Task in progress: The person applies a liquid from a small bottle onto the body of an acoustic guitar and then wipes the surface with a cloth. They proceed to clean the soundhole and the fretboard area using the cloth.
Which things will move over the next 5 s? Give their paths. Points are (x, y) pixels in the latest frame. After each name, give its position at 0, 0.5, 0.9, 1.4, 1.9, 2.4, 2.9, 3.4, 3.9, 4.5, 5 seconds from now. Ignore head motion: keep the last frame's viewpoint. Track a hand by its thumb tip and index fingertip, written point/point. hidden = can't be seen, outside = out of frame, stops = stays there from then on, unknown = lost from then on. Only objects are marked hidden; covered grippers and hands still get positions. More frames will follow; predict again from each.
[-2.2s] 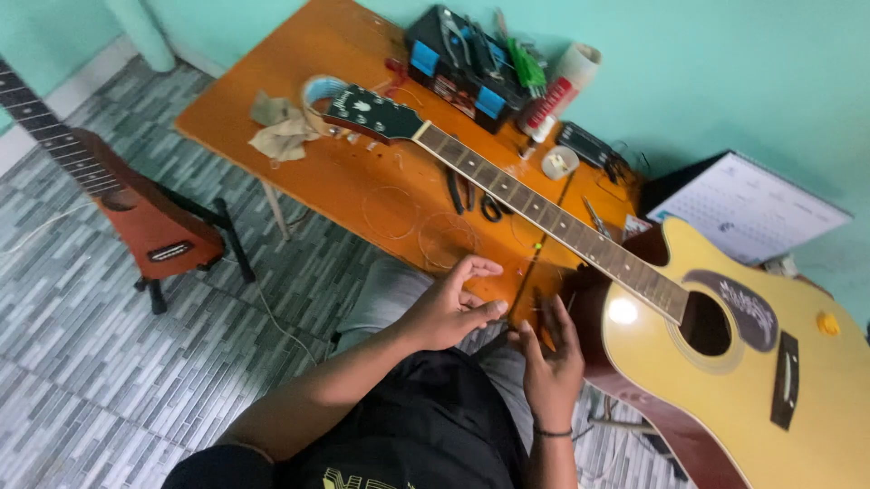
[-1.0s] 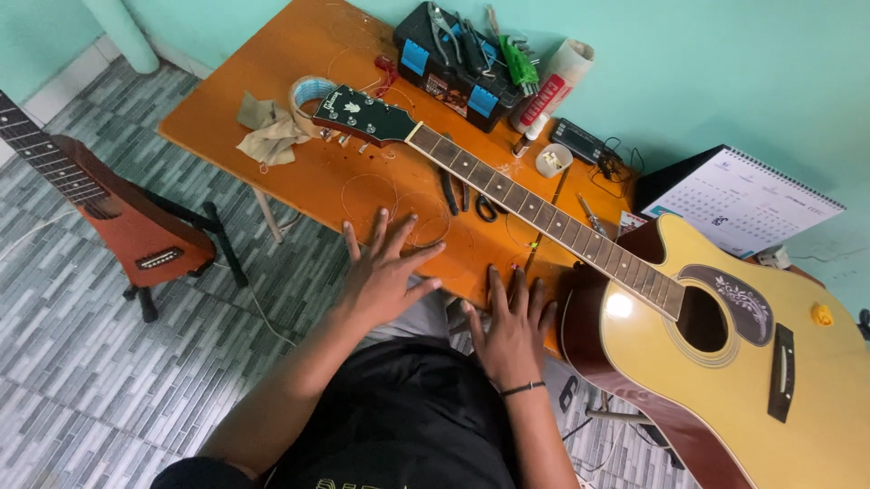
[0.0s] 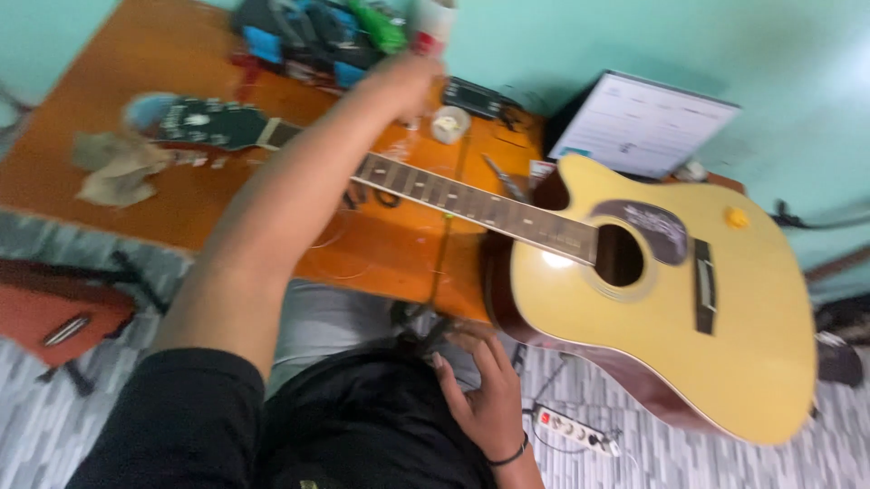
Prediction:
small spray bottle with white nozzle: (412, 111) (515, 210) (532, 346) (633, 311) (649, 314) (674, 318) (682, 272) (705, 212) hidden hidden hidden
small clear bottle cap: (447, 137) (510, 188) (522, 323) hidden hidden hidden (409, 142) stops
left hand: (429, 115)/(442, 87) (507, 202)/(549, 193) (541, 352)/(552, 337) (428, 141)/(433, 130) (409, 145)/(414, 140) (464, 142)/(451, 110) (440, 386)/(431, 394) (437, 380)/(433, 375) (439, 367)/(428, 370) (436, 358)/(428, 362) (436, 357)/(429, 363)
right hand: (441, 356)/(446, 341) (541, 344)/(559, 332) (523, 361)/(530, 292) (612, 319)/(610, 288) (644, 311)/(625, 300) (663, 298)/(682, 343) (672, 256)/(670, 293) (698, 201)/(697, 257) (824, 264)/(818, 319) outside outside

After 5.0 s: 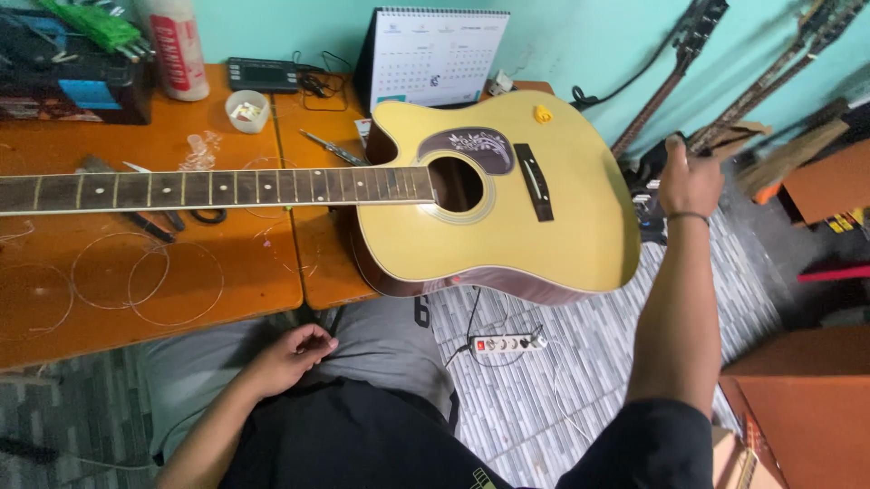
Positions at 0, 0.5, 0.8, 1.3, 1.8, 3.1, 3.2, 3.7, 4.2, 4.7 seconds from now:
small spray bottle with white nozzle: hidden (672, 261) (625, 197) (617, 204) (610, 211) hidden hidden hidden (170, 136) (20, 145)
left hand: (335, 344)/(333, 352) (335, 348)/(336, 349) (333, 350)/(335, 348) (330, 352)/(332, 350) (330, 352)/(330, 353) (328, 350)/(327, 349) (328, 352)/(329, 348) (325, 354)/(326, 348) (317, 361)/(317, 355) (325, 362)/(326, 351)
right hand: (673, 140)/(678, 184) (673, 251)/(667, 292) (609, 174)/(616, 220) (642, 141)/(638, 176) (585, 198)/(612, 227) (366, 139)/(400, 182) (353, 139)/(386, 181) (269, 132)/(313, 166) (139, 129)/(204, 160) outside/(60, 169)

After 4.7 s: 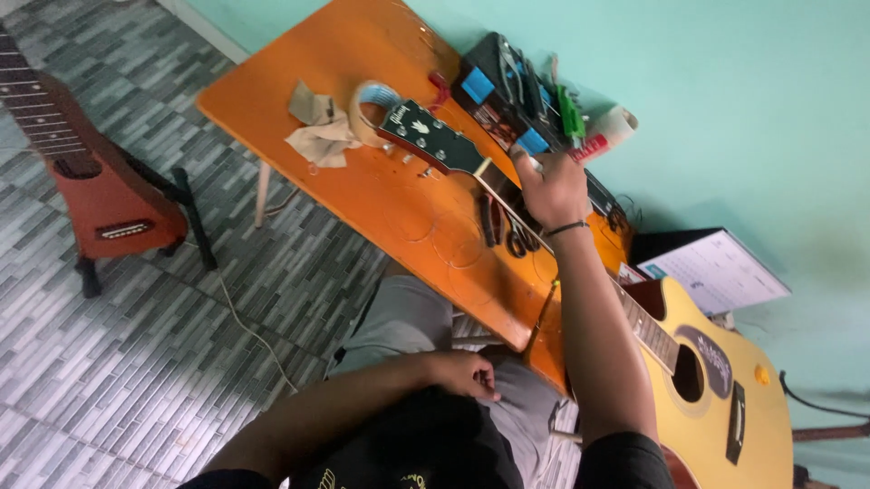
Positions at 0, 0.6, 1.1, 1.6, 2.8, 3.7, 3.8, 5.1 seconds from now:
small spray bottle with white nozzle: (534, 164) (448, 97) (540, 162) (634, 267) (650, 293) (561, 197) (584, 220) outside
right hand: (522, 155)/(536, 187) (425, 82)/(458, 124) (516, 143)/(540, 186) (618, 249)/(627, 292) (640, 280)/(637, 303) (548, 188)/(557, 210) (577, 213)/(584, 231) (765, 485)/outside

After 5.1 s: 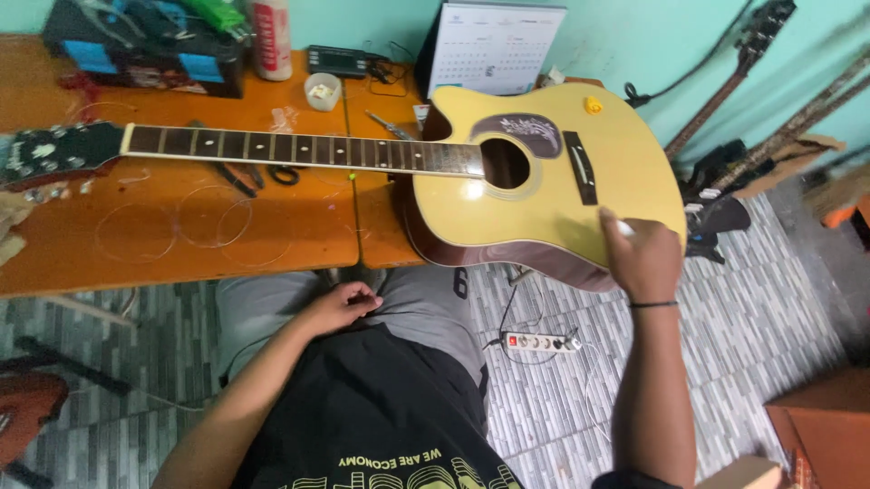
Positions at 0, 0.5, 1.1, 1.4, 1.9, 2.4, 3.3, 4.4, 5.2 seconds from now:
small spray bottle with white nozzle: (624, 230) (483, 214) (258, 220) (159, 46) (120, 49) (205, 23) (273, 87) (261, 96) (261, 96)
small clear bottle cap: (287, 114) (287, 114) (287, 114) (287, 114) (280, 104) (259, 23) (274, 73) (257, 78) (257, 78)
light beige cloth: (9, 224) (9, 224) (9, 224) (9, 224) (9, 224) (9, 224) (9, 224) (9, 224) outside
left hand: (377, 302)/(375, 305) (383, 318)/(381, 309) (276, 230)/(270, 206) (180, 48)/(178, 31) (130, 52)/(117, 39) (212, 25)/(215, 16) (280, 86)/(268, 82) (223, 199)/(202, 213) (10, 225)/outside
right hand: (604, 211)/(613, 240) (459, 202)/(480, 230) (311, 260)/(316, 209) (343, 131)/(357, 123) (269, 105)/(267, 107) (253, 22)/outside (355, 43)/(354, 7) (417, 228)/(421, 222) (325, 324)/(337, 321)

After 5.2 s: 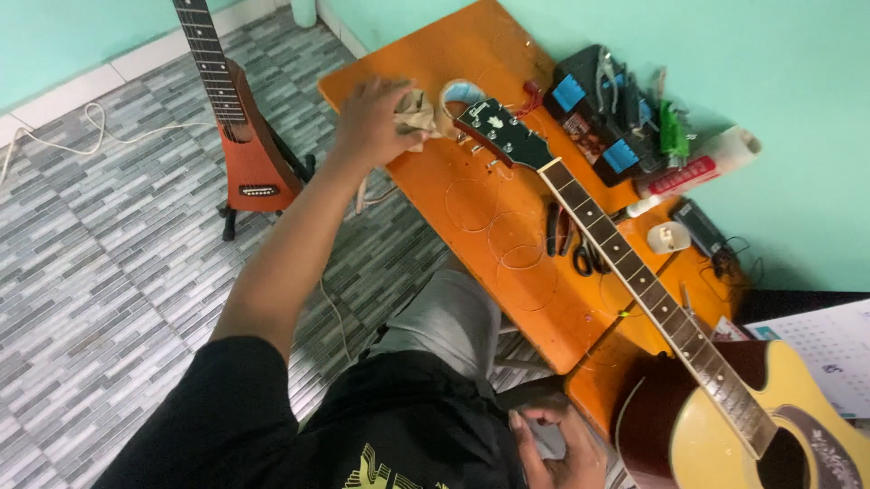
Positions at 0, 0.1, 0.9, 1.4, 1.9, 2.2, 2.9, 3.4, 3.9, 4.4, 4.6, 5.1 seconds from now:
light beige cloth: (415, 117) (420, 118) (430, 124) (426, 112) (421, 98) (459, 155) (569, 342) (562, 336) (577, 358) (568, 342) (546, 362) (513, 329)
darker khaki cloth: hidden hidden hidden hidden hidden hidden (626, 352) (605, 394) (610, 390) (596, 386) (578, 383) (550, 364)
left hand: (427, 137)/(413, 81) (418, 127)/(415, 108) (432, 125)/(419, 142) (420, 121)/(420, 125) (433, 104)/(423, 119) (446, 137)/(455, 150) (586, 337)/(565, 338) (573, 332)/(596, 324) (606, 376)/(627, 339) (564, 347)/(578, 351) (564, 367)/(546, 375) (522, 341)/(520, 326)
right hand: (518, 412)/(526, 421) (511, 406)/(521, 412) (491, 330)/(501, 330) (508, 338)/(515, 346) (518, 349)/(525, 359) (519, 332)/(523, 341) (657, 361)/(645, 357) (658, 378)/(657, 367) (619, 364)/(600, 376) (594, 370)/(592, 369) (576, 368)/(566, 381) (561, 346)/(558, 329)

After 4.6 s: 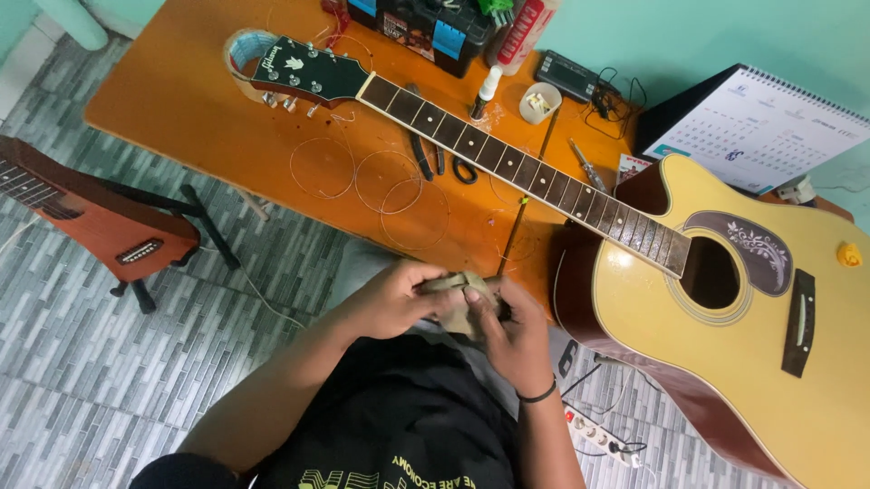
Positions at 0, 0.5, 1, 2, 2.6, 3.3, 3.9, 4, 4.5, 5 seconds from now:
light beige cloth: (454, 296) (406, 280) (372, 252) (451, 304) (558, 368) (599, 362) (662, 308) (654, 305) (650, 286) (649, 262)
darker khaki cloth: (489, 302) (459, 296) (459, 187) (469, 187) stops
left hand: (460, 298)/(451, 313) (411, 294)/(407, 278) (373, 253)/(369, 268) (445, 294)/(438, 300) (541, 362)/(532, 350) (584, 332)/(586, 331) (586, 310)/(625, 306) (564, 268)/(612, 268) (588, 242)/(595, 200) (588, 231)/(593, 190)
right hand: (476, 291)/(473, 308) (457, 276)/(447, 261) (443, 206)/(449, 174) (467, 310)/(480, 303) (592, 360)/(603, 347) (692, 368)/(702, 346) (684, 395)/(708, 368) (698, 368)/(710, 348) (582, 294)/(634, 239) (572, 253)/(638, 200)

